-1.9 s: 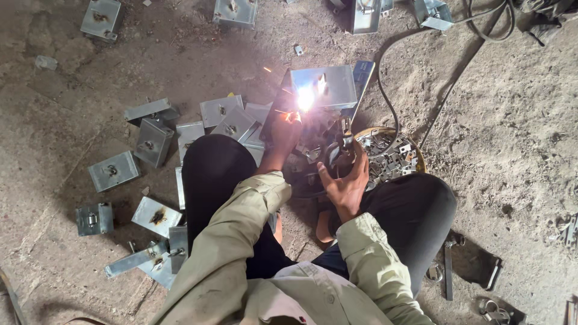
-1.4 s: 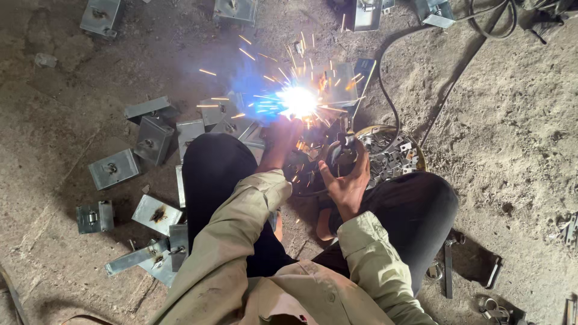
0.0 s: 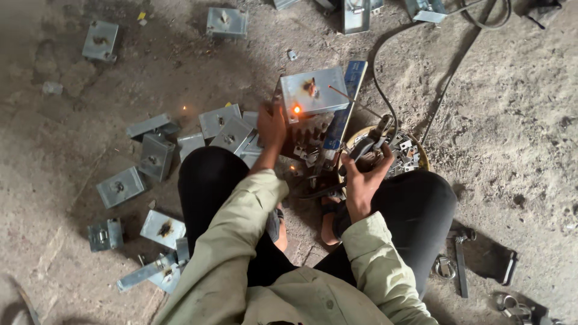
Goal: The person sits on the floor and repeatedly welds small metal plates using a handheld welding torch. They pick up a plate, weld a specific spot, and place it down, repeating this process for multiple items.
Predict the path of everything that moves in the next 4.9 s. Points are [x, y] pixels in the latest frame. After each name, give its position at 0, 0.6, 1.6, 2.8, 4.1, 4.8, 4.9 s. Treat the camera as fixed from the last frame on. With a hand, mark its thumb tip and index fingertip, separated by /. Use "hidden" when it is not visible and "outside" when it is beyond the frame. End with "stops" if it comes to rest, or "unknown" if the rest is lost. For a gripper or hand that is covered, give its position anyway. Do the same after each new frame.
welding electrode holder: [370, 143] [379, 146] [336, 151] [334, 152] [371, 148] [362, 144] [363, 145]
galvanized metal box plate: [314, 92] [294, 111] [283, 88] [279, 87] [288, 95] stops
small metal tab: [294, 117] [324, 128] [316, 101] hidden [306, 64] stops
left hand: [278, 102]/[274, 106] [270, 126]/[277, 128] [271, 107]/[275, 104] [277, 110]/[275, 107] [297, 120]/[297, 131] [294, 157]/[300, 151] [295, 159]/[301, 155]
right hand: [344, 154]/[379, 142] [368, 149]/[386, 144] [319, 170]/[350, 143] [317, 172]/[343, 142] [352, 156]/[384, 146] [340, 152]/[370, 141] [339, 153]/[370, 143]

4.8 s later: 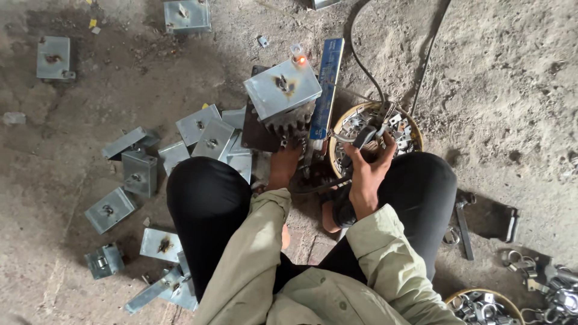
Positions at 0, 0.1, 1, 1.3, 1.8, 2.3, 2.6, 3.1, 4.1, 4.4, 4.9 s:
welding electrode holder: [369, 134] [370, 134] [371, 135] [370, 134] [369, 136] [366, 140] [364, 139] [352, 140] [321, 151] stops
small metal tab: hidden hidden hidden hidden [279, 130] [275, 129] [274, 122] [269, 114] [271, 117] [273, 117] hidden
left hand: [295, 152]/[300, 145] [296, 153]/[302, 148] [289, 152]/[291, 142] [287, 153]/[288, 141] [278, 139]/[273, 126] [276, 134]/[270, 136] [275, 126]/[270, 133] [269, 121]/[269, 124] stops
right hand: [347, 145]/[377, 129] [347, 146]/[376, 131] [350, 147]/[380, 132] [350, 147]/[379, 132] [349, 152]/[377, 135] [347, 155]/[373, 137] [345, 155]/[372, 137] [331, 159]/[360, 139] [300, 176]/[328, 145] [300, 175]/[328, 144] [300, 172]/[323, 144]

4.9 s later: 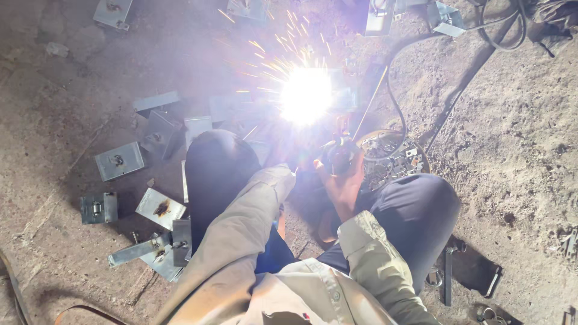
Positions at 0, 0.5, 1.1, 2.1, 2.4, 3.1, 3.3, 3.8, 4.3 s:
welding electrode holder: [341, 144] [344, 143] hidden [389, 162] [395, 159] [377, 145] [369, 147] [365, 144] [365, 151]
galvanized metal box plate: [327, 92] [327, 92] hidden [320, 110] [336, 109] [331, 84] [332, 81] [329, 77] hidden
small metal tab: hidden hidden hidden [317, 77] [334, 69] [319, 43] [317, 39] hidden hidden
small metal tab: hidden hidden hidden [311, 143] [328, 143] [349, 112] [346, 111] hidden hidden
left hand: [293, 118]/[289, 117] [293, 118]/[288, 115] [294, 115]/[292, 118] [271, 110]/[281, 116] [296, 112]/[301, 111] [303, 112]/[305, 107] [309, 109]/[310, 103] [309, 104]/[309, 101] [311, 104]/[313, 108]
right hand: [317, 162]/[344, 141] [319, 157]/[347, 138] [324, 154]/[351, 134] [403, 157]/[384, 153] [398, 160]/[386, 155] [352, 167]/[391, 144] [351, 170]/[386, 143] [347, 166]/[378, 138] [346, 165]/[378, 139]

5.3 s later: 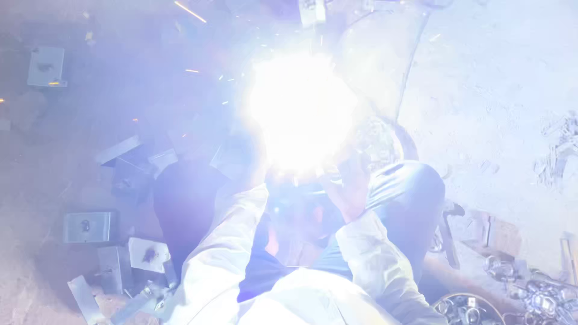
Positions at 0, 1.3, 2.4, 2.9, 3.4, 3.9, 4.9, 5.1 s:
welding electrode holder: hidden [370, 141] [321, 123] [325, 114] [341, 116] [352, 134] [361, 129] [360, 126]
galvanized metal box plate: [132, 179] [132, 179] [132, 179] [119, 190] [100, 190] [193, 94] [266, 99] [266, 99]
left hand: [273, 122]/[275, 123] [185, 41]/[162, 19] [171, 231]/[157, 225] [151, 168]/[149, 165] [131, 179]/[131, 182] [184, 91]/[183, 90] [249, 153]/[244, 153] [265, 167]/[266, 153]
right hand: [321, 169]/[346, 139] [355, 159]/[382, 143] [314, 143]/[330, 123] [320, 134]/[326, 119] [331, 131]/[351, 116] [338, 148]/[365, 129] [344, 144]/[371, 129] [342, 143]/[369, 127]

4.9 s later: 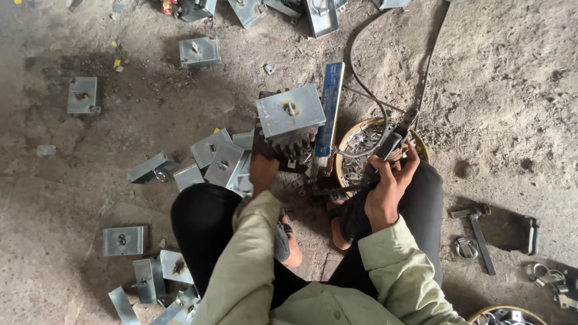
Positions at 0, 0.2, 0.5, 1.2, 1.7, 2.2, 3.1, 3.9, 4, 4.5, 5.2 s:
welding electrode holder: [394, 141] [393, 138] [389, 138] [384, 139] [385, 139] [372, 146] [336, 159] [321, 159] [321, 159] [320, 165] [319, 164]
small metal tab: hidden hidden hidden hidden hidden [278, 146] [281, 139] [280, 134] [279, 134] [280, 135] hidden
left hand: [273, 162]/[267, 162] [289, 175]/[290, 161] [286, 177]/[290, 159] [286, 173]/[290, 160] [294, 173]/[296, 165] [278, 149]/[276, 147] [280, 143]/[277, 143] [276, 137]/[280, 141] [276, 137]/[280, 141] [276, 138]/[280, 142] [277, 213]/[277, 214]
right hand: [376, 158]/[404, 141] [374, 158]/[402, 139] [372, 157]/[400, 138] [367, 157]/[394, 139] [368, 157]/[394, 141] [357, 164]/[382, 146] [323, 181]/[351, 151] [312, 187]/[338, 154] [312, 187]/[336, 154] [308, 189]/[330, 156] [307, 190]/[326, 159]

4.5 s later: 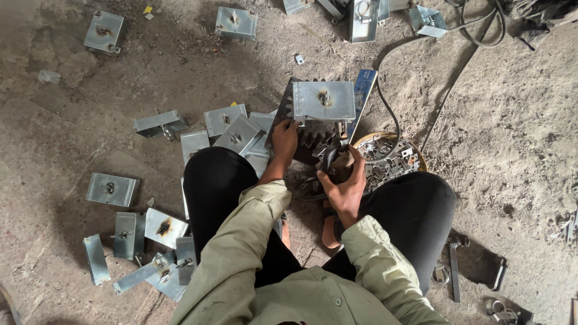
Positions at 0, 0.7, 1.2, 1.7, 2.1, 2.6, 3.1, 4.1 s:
welding electrode holder: [339, 152] [338, 150] [337, 153] [367, 145] [378, 146] [388, 143] [387, 147] [345, 146]
galvanized metal box plate: [323, 100] [323, 100] [323, 100] [323, 100] [330, 101] [310, 115] [321, 89] [298, 94]
small metal tab: [300, 120] hidden hidden [304, 119] [300, 123] [331, 130] [342, 102] hidden
left hand: [296, 121]/[297, 127] [284, 189]/[282, 191] [291, 164]/[290, 164] [295, 122]/[296, 117] [283, 81]/[278, 74] [284, 134]/[289, 138] [298, 113]/[298, 108] [292, 119]/[291, 112]
right hand: [322, 172]/[351, 146] [320, 172]/[346, 147] [319, 171]/[347, 144] [346, 160]/[383, 142] [356, 161]/[391, 146] [366, 155]/[400, 143] [361, 164]/[402, 146] [336, 165]/[362, 135]

